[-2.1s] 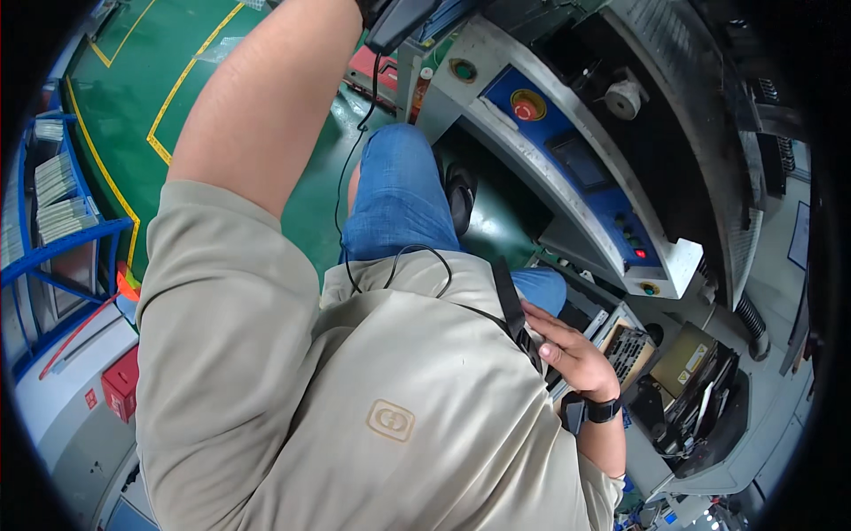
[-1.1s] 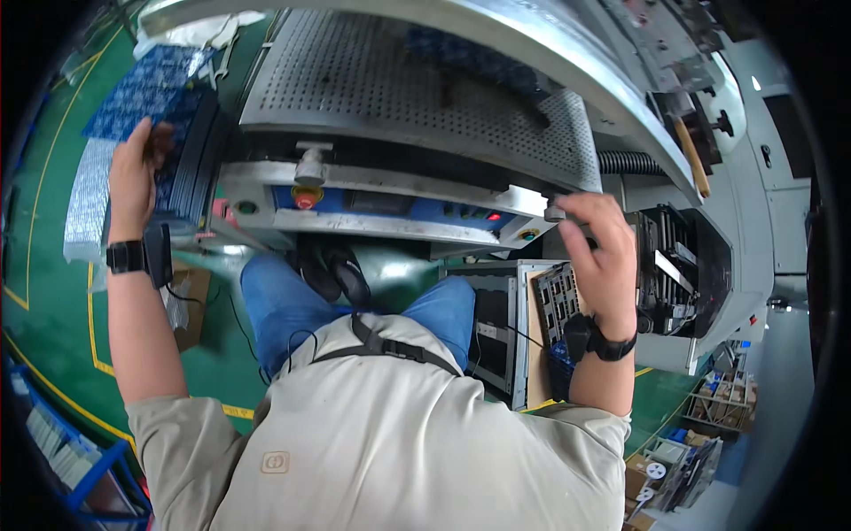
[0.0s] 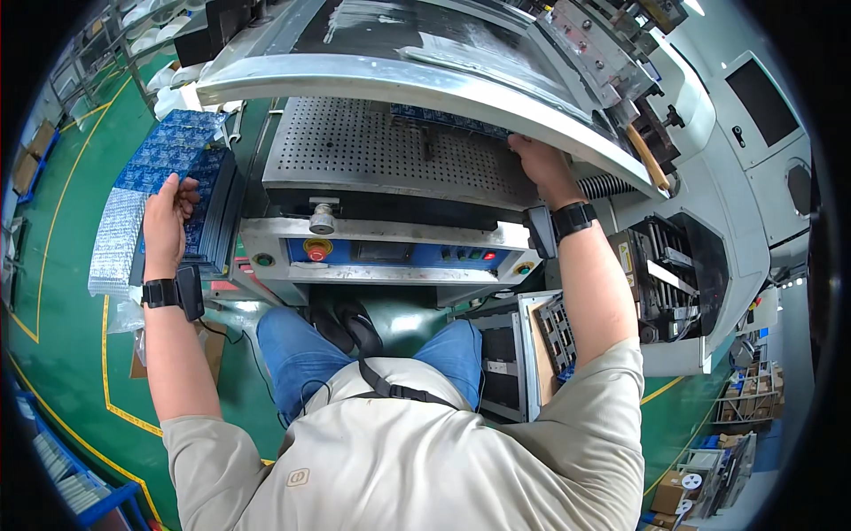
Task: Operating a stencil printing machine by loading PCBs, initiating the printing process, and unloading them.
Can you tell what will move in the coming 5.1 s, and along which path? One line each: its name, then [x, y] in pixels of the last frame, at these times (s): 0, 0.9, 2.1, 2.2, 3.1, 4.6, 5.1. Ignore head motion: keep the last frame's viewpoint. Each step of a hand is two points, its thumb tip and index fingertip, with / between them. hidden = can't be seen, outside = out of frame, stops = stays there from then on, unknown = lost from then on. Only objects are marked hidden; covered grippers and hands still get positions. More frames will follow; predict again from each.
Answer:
blue PCB panel: [452, 122] [629, 198] [575, 242] stops
blue PCB panel: [166, 150] [162, 148] [332, 129] [375, 127] hidden hidden hidden
left hand: [171, 178]/[191, 185] [160, 172]/[176, 179] [288, 150]/[307, 181] [332, 136]/[345, 166] [379, 118]/[376, 97] [388, 131]/[391, 108] [417, 145]/[420, 120]
right hand: [512, 135]/[516, 135] [643, 229]/[636, 223] [587, 229]/[597, 220] [583, 216]/[595, 202] [494, 156]/[500, 145] stops

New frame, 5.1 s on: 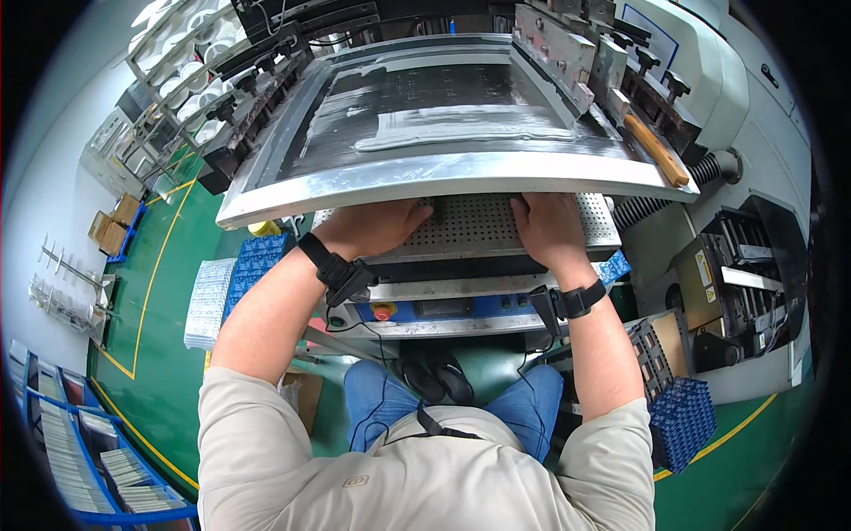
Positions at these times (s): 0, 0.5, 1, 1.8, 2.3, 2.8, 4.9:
blue PCB panel: [612, 267] [612, 267] [612, 267] [612, 267] [612, 267] [612, 267] [761, 269]
left hand: [430, 209]/[430, 183] [436, 212]/[432, 178] [441, 216]/[432, 177] [274, 276]/[254, 258] unknown
right hand: [517, 199]/[523, 188] [519, 200]/[524, 190] [519, 199]/[523, 183] [520, 253]/[521, 232] [588, 321]/[593, 308] [581, 315]/[588, 304] [757, 309]/[752, 307]

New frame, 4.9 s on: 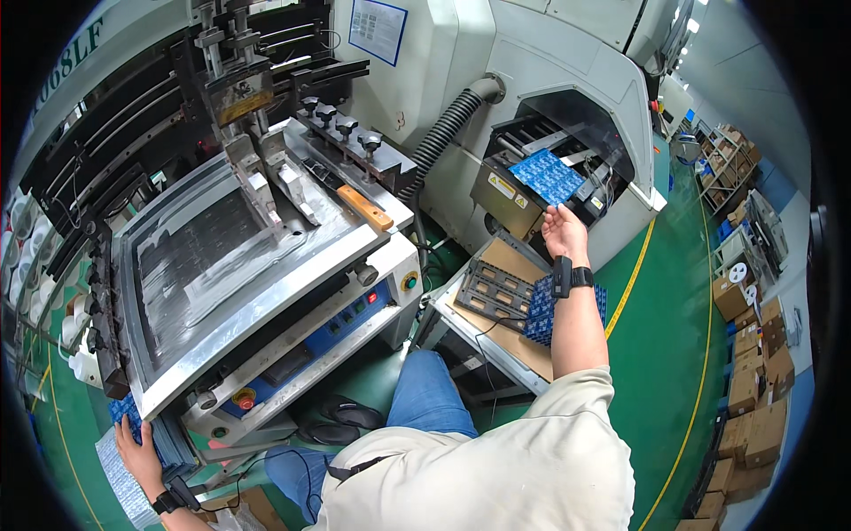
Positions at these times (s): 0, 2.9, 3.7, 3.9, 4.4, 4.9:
right hand: [562, 205]/[556, 206] [421, 356]/[418, 358] stops

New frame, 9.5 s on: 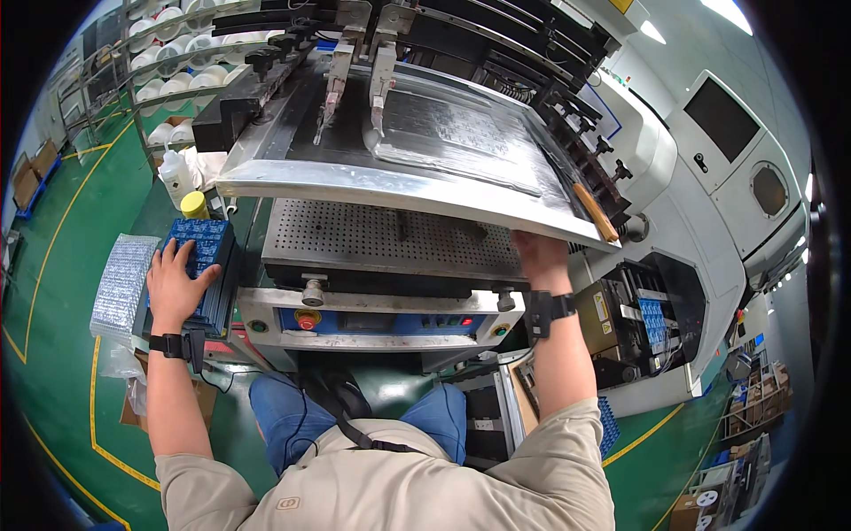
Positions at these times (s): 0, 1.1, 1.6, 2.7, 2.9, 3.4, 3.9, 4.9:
blue PCB panel: [194, 250] [194, 250] [194, 250] [161, 258] [168, 203] hidden hidden hidden
left hand: [210, 268]/[187, 241] [207, 267]/[186, 240] [206, 271]/[185, 242] [142, 296]/[158, 304] [160, 243]/[174, 255] [378, 186]/[384, 182] [376, 195]/[370, 201] [377, 199]/[368, 206]
right hand: [542, 214]/[535, 209] [544, 308]/[539, 307] [559, 270]/[563, 259] [481, 222]/[487, 214] [482, 220]/[488, 214] [485, 218]/[489, 213] [473, 224]/[479, 216] [469, 227]/[475, 217]

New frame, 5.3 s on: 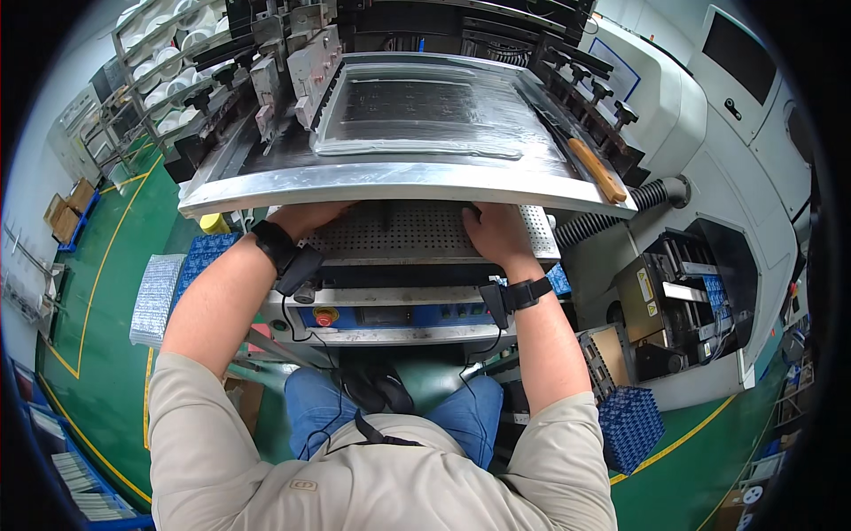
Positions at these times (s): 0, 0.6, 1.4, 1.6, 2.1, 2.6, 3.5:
blue PCB panel: hidden hidden hidden hidden [432, 183] [340, 210] [211, 260]
left hand: [360, 190]/[357, 194] [363, 196]/[359, 186] [369, 177]/[375, 169] [374, 173]/[378, 166] [377, 198]/[386, 182] [262, 230]/[259, 210] [231, 268]/[206, 247]
right hand: [466, 209]/[470, 199] [468, 210]/[469, 200] [470, 212]/[467, 198] [473, 211]/[468, 191] [475, 207]/[468, 186] [483, 203]/[482, 198] [447, 348]/[440, 337]

